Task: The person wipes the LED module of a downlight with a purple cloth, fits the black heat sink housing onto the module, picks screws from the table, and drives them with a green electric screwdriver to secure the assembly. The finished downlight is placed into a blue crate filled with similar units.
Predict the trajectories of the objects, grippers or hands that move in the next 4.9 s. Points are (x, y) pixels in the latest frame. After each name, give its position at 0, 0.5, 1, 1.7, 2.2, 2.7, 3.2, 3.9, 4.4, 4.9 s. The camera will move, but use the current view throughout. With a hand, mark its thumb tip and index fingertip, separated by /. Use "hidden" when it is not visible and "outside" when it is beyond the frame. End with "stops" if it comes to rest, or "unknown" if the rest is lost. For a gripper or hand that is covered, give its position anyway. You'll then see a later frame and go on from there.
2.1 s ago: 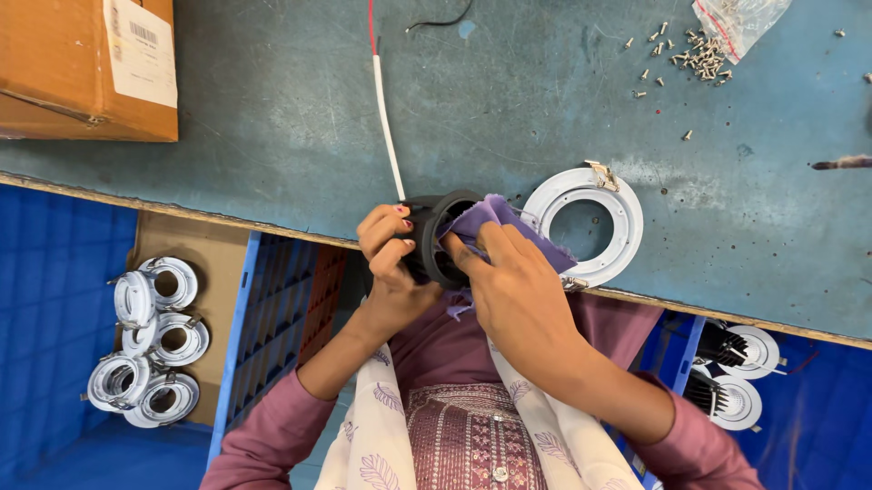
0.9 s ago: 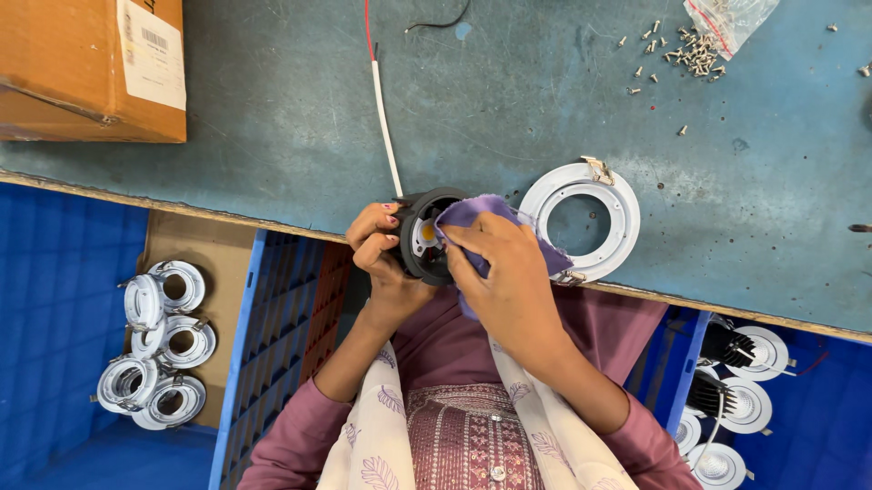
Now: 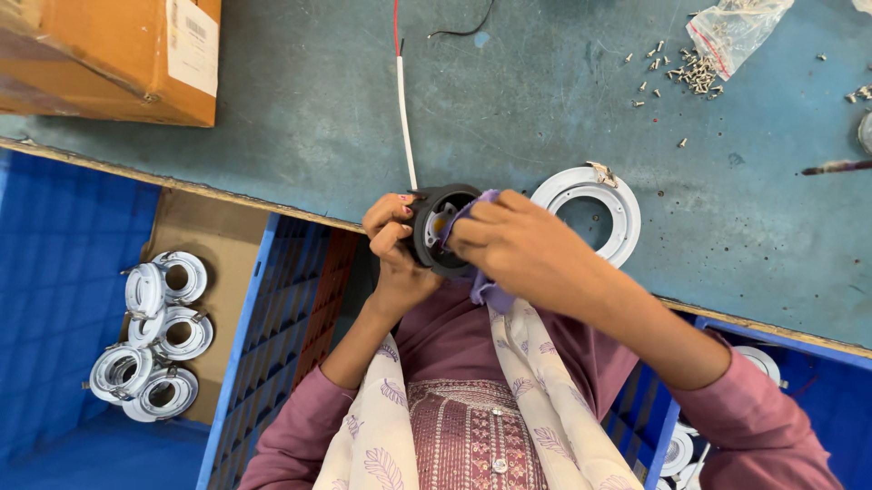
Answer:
black heat sink LED housing with wire: (444, 230) (450, 225) (437, 213) (462, 119) (462, 119) (462, 119) (460, 117) (469, 132) stops
purple cloth: (485, 259) (586, 101) outside outside stops
silver reflector cup: hidden hidden hidden hidden hidden outside (470, 107) (484, 136) (483, 133) (472, 134)
left hand: (453, 236)/(405, 230) (459, 237)/(404, 222) (461, 230)/(397, 210) (393, 80)/outside outside (339, 10)/outside (480, 168)/(438, 19) (488, 175)/(466, 85) stops
right hand: (480, 268)/(469, 257) (762, 36)/outside (528, 32)/outside (679, 211)/(670, 194) (663, 188)/(654, 172) (688, 194)/(679, 176) (574, 169)/(563, 148) (466, 178)/(489, 88) (467, 180)/(482, 85) (449, 158)/(478, 92)

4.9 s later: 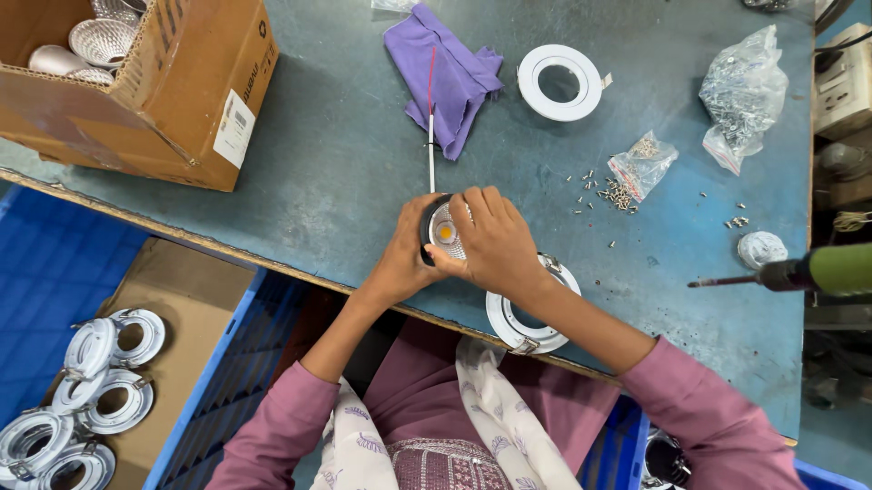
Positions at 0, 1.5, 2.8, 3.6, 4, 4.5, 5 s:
black heat sink LED housing with wire: (444, 230) (555, 312) stops
left hand: (456, 263)/(441, 196) (525, 366)/(536, 267) outside (532, 377)/(522, 264) (537, 367)/(535, 255) (515, 380)/(514, 319) (575, 225)/(573, 216)
right hand: (428, 249)/(456, 201) (543, 350)/(582, 277) outside/(502, 466) (583, 379)/(628, 307) (541, 347)/(581, 279) (696, 345)/(689, 325) (828, 419)/(787, 407)

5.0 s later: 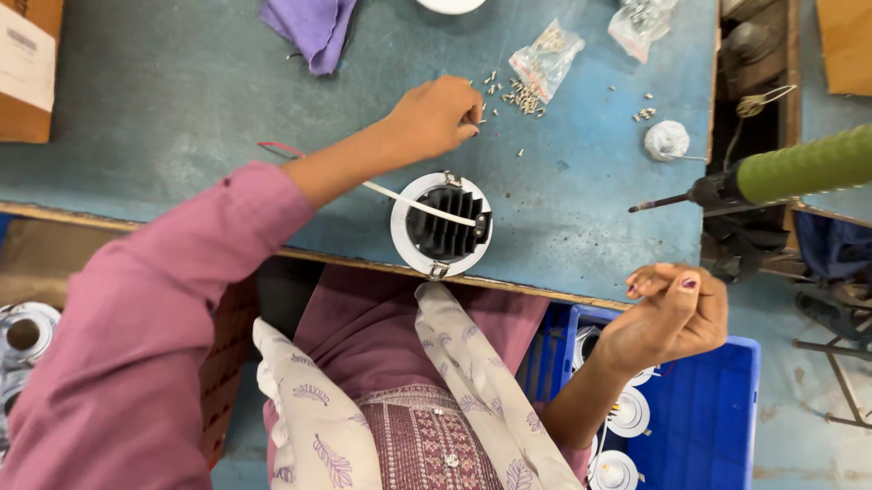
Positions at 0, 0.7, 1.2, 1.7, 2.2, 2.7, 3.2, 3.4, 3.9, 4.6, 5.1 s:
black heat sink LED housing with wire: (447, 223) (447, 223) (447, 223) (447, 223) (447, 223) (447, 223) (447, 223) (469, 231) (476, 234) (470, 237) (462, 238)
green electric screwdriver: (797, 169) (797, 169) (779, 92) (750, 186) (748, 291) (737, 285) (751, 316) (740, 337) (691, 311) (633, 324) (673, 317)
small silver screw: hidden hidden hidden hidden (513, 287) (510, 283) (529, 269) (497, 266) hidden hidden hidden
left hand: (474, 131)/(471, 121) (504, 106)/(503, 100) (536, 257)/(541, 245) (488, 274)/(494, 260) (506, 288)/(516, 255) (503, 293)/(509, 252) (490, 257)/(495, 190) (515, 178)/(483, 160) (528, 163)/(460, 160) (526, 168)/(454, 140) (525, 164)/(468, 148)
right hand: (696, 279)/(664, 276) (691, 263)/(663, 260) (817, 130)/(768, 119) outside/(815, 176) outside/(845, 279) (869, 285)/(831, 290) outside/(849, 360) outside/(812, 325) (822, 436)/(661, 277) (732, 444)/(628, 283) (800, 431)/(657, 278)

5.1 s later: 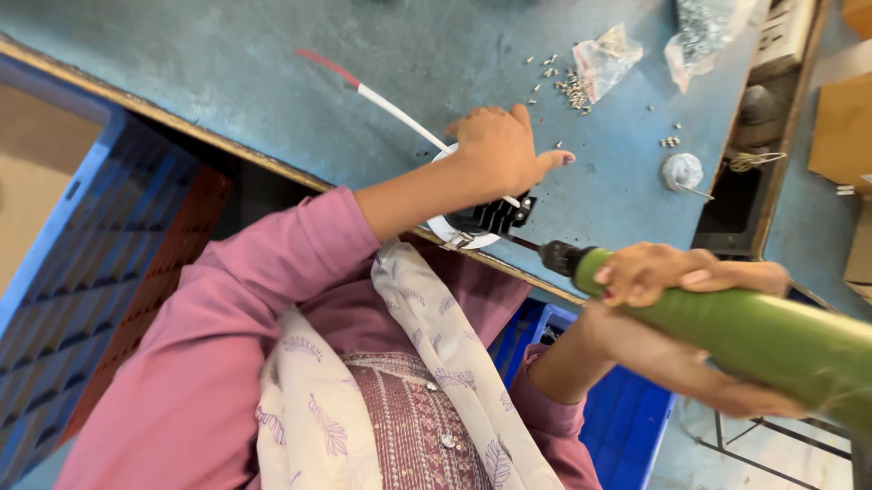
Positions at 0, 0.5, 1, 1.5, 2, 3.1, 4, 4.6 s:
black heat sink LED housing with wire: (493, 211) (485, 200) stops
green electric screwdriver: (729, 327) (810, 395) (817, 383) (824, 368) (785, 356) (681, 322) (609, 278) (623, 257)
small silver screw: hidden hidden hidden hidden (543, 217) (439, 212) hidden hidden
left hand: (569, 155)/(513, 123) (566, 104)/(581, 101) (570, 108)/(572, 112) (573, 95)/(577, 101) (541, 216)/(582, 198) (534, 170)/(547, 131) (525, 206)/(524, 218) (526, 210)/(532, 215)
right hand: (805, 442)/(707, 289) outside/(813, 378) outside/(778, 358) outside/(779, 345) outside/(833, 406) (805, 485)/(706, 281) (687, 403)/(601, 221) (708, 378)/(630, 222)

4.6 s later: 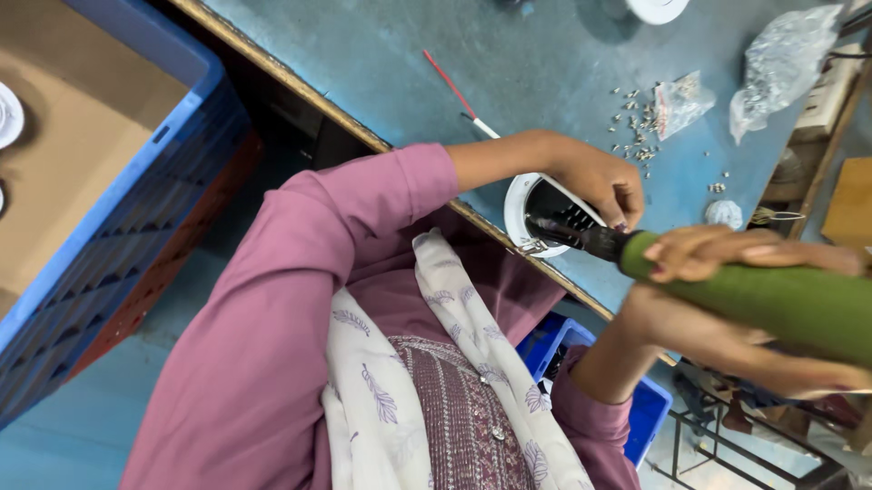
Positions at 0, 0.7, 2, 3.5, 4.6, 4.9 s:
black heat sink LED housing with wire: (564, 212) (586, 216) (582, 231) stops
white trim ring with spring clips: (548, 212) (555, 207) (551, 230) (558, 223) stops
green electric screwdriver: (756, 293) (842, 383) (814, 393) (810, 387) (797, 372) (783, 371)
left hand: (615, 233)/(616, 238) (600, 260)/(580, 169) (569, 210)/(620, 249) (618, 120)/(618, 121) (642, 126)/(651, 122) (642, 202)/(652, 198)
right hand: (833, 401)/(763, 264) outside/(868, 381) outside/(834, 388) outside/(808, 374) (865, 460)/(802, 363) (862, 404)/(828, 378)

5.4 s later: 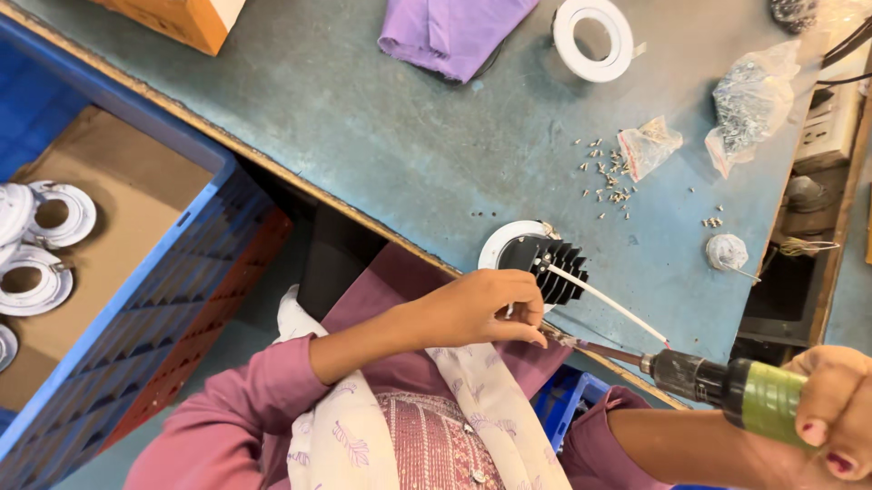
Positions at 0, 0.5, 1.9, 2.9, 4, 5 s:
green electric screwdriver: (779, 402) (766, 403) (737, 384) (726, 368) (731, 375) (715, 379)
small silver screw: (548, 336) (539, 331) (515, 300) hidden hidden hidden
left hand: (540, 345)/(525, 324) (531, 341)/(526, 328) (517, 248)/(530, 195) (579, 259)/(587, 264) stops
right hand: outside/(856, 467) outside/(862, 464) (844, 462)/(790, 411) (784, 361)/(688, 328) (808, 437)/(733, 340) outside/(728, 346)

